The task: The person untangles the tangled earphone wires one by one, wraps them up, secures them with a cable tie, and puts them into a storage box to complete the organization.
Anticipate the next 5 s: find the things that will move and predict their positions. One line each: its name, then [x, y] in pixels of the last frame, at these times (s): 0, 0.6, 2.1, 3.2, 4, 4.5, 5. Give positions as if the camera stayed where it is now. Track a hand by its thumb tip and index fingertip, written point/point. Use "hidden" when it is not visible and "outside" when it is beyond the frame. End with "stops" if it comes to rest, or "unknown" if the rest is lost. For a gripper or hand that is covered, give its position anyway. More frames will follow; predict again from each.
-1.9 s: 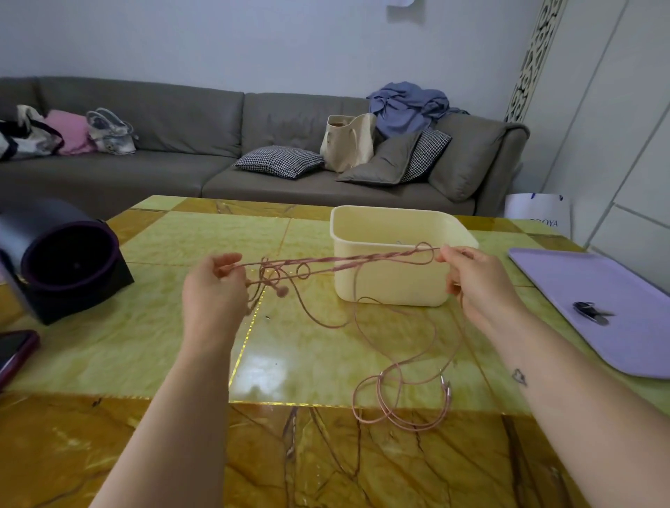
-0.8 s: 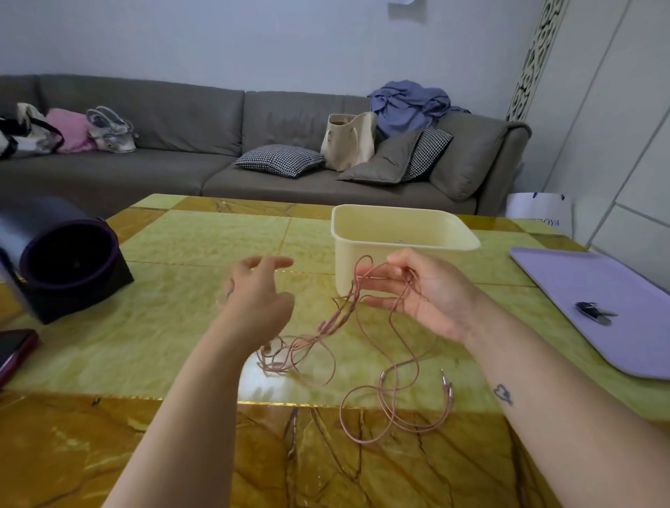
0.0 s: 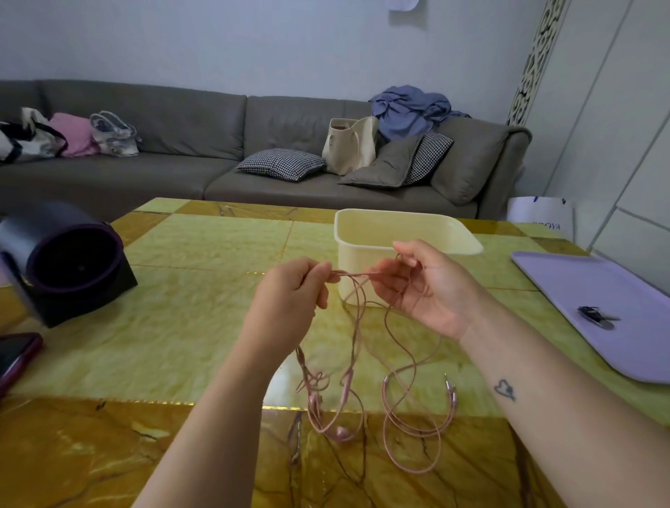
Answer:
pink wired earphones: [356, 330] [365, 350] [366, 362] [353, 331] [357, 296] [343, 298] [341, 299]
left hand: [324, 259]/[339, 281] [342, 285]/[346, 305] [342, 275]/[358, 316] [341, 286]/[347, 271] [242, 275]/[244, 261] [250, 275]/[252, 270] [248, 249]/[257, 266]
right hand: [390, 244]/[416, 262] [352, 295]/[366, 301] [339, 287]/[344, 301] [390, 245]/[379, 280] [473, 250]/[451, 257] [446, 248]/[426, 262] [395, 290]/[394, 305]

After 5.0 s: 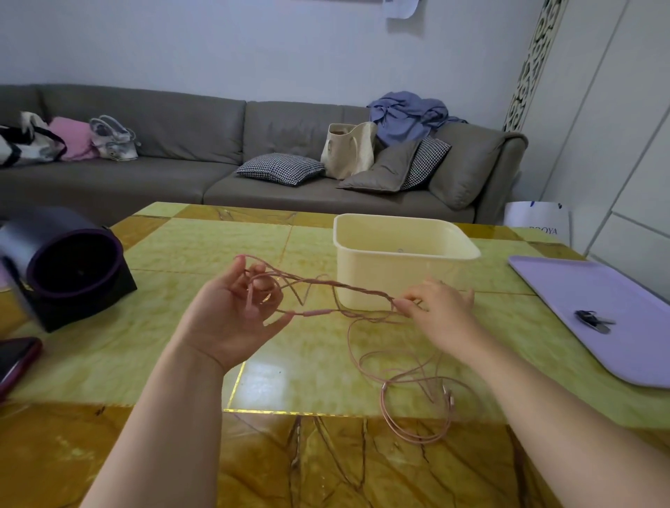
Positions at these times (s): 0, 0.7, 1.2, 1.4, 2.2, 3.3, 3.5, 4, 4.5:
pink wired earphones: [340, 304] [365, 318] [363, 329] [352, 315] [323, 322] [329, 310] [349, 297] [357, 319] [350, 326]
left hand: [249, 254]/[258, 271] [265, 296]/[264, 282] [345, 272]/[354, 275] [289, 228]/[308, 236] [243, 237]/[255, 241] [201, 231]/[212, 236] [230, 247]/[246, 257] [341, 283]/[347, 258] [344, 277]/[350, 285]
right hand: [393, 294]/[393, 309] [408, 240]/[422, 257] [347, 262]/[393, 257] [388, 235]/[407, 255] [406, 291]/[419, 294] [371, 273]/[372, 295] [431, 245]/[438, 258] [370, 229]/[377, 254] [383, 220]/[397, 245]

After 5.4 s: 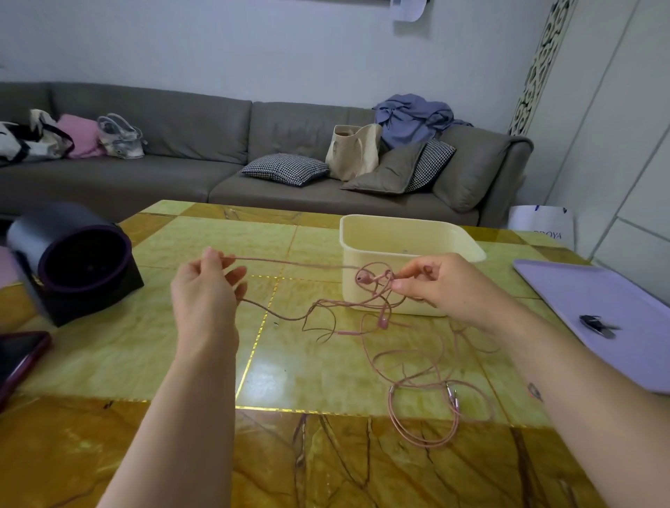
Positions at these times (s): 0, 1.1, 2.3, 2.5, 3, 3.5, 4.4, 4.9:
pink wired earphones: [366, 306] [379, 330] [377, 338] [372, 342] [368, 350] [374, 348] stops
left hand: [209, 247]/[227, 252] [378, 298]/[382, 305] [357, 266]/[356, 284] [360, 278]/[363, 284] [353, 288]/[362, 277] [350, 289]/[363, 266] [357, 295]/[354, 298] [330, 309]/[348, 298]
right hand: [385, 283]/[388, 285] [375, 278]/[367, 247] [359, 296]/[349, 298] [359, 301]/[350, 302] [357, 281]/[344, 293] [370, 301]/[363, 294] [364, 293]/[352, 295] [369, 295]/[360, 296]

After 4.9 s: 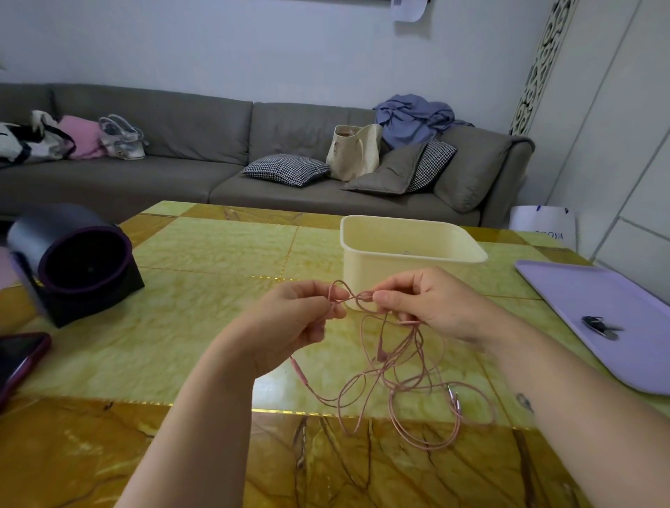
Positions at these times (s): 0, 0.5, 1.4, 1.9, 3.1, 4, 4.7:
pink wired earphones: [377, 354] [353, 328] [286, 335] [339, 302] [342, 317] [372, 368] [365, 311]
left hand: [330, 311]/[349, 300] [244, 264]/[236, 257] [214, 264]/[216, 252] [236, 294]/[253, 288] [260, 266]/[275, 263] [343, 262]/[359, 264] [249, 275]/[255, 275]
right hand: [370, 297]/[361, 297] [366, 340]/[363, 317] [349, 327]/[347, 345] [470, 210]/[469, 218] [433, 333]/[450, 351] [356, 320]/[345, 292] [487, 299]/[491, 285]

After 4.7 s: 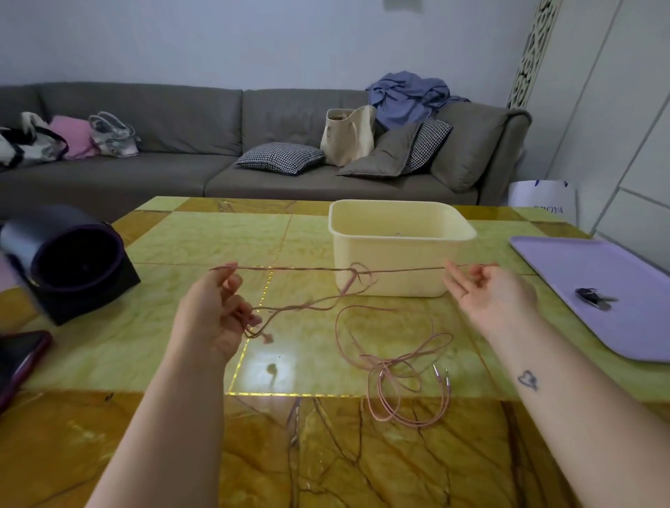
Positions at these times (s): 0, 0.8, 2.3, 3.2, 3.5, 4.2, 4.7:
pink wired earphones: [351, 293] [356, 301] [382, 290] [349, 305] [324, 306] [313, 339] [330, 318]
left hand: [234, 264]/[239, 263] [249, 296]/[261, 291] [255, 312]/[271, 290] [204, 273]/[210, 260] [171, 276]/[171, 272] [173, 247]/[186, 230] [229, 217]/[242, 192]
right hand: [474, 276]/[476, 262] [467, 275]/[459, 272] [453, 233]/[453, 242] [461, 265]/[461, 273] [448, 292]/[445, 312] [412, 320]/[401, 290] [367, 298]/[370, 295]

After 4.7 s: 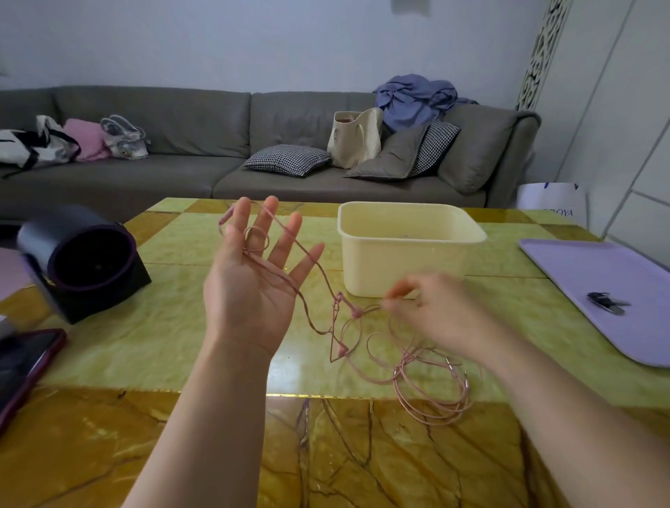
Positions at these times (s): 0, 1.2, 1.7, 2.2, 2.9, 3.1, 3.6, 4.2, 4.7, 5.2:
pink wired earphones: [340, 319] [381, 339] [375, 340] [379, 338] [379, 341] [376, 341] [374, 343] [373, 345] [375, 343] [381, 346]
left hand: [242, 219]/[254, 194] [301, 265]/[300, 238] [370, 284]/[368, 280] [360, 290]/[385, 272] [366, 292]/[376, 283] [364, 296]/[372, 278] [366, 295]/[369, 276] [378, 299]/[379, 285] [371, 296]/[366, 280] [370, 306]/[372, 294]
right hand: [377, 300]/[380, 296] [393, 276]/[389, 283] [371, 289]/[366, 287] [376, 290]/[383, 287] [373, 295]/[368, 272] [375, 287]/[373, 279] [381, 291]/[382, 298] [375, 295]/[368, 289] [376, 295]/[371, 292] [387, 291]/[390, 287]

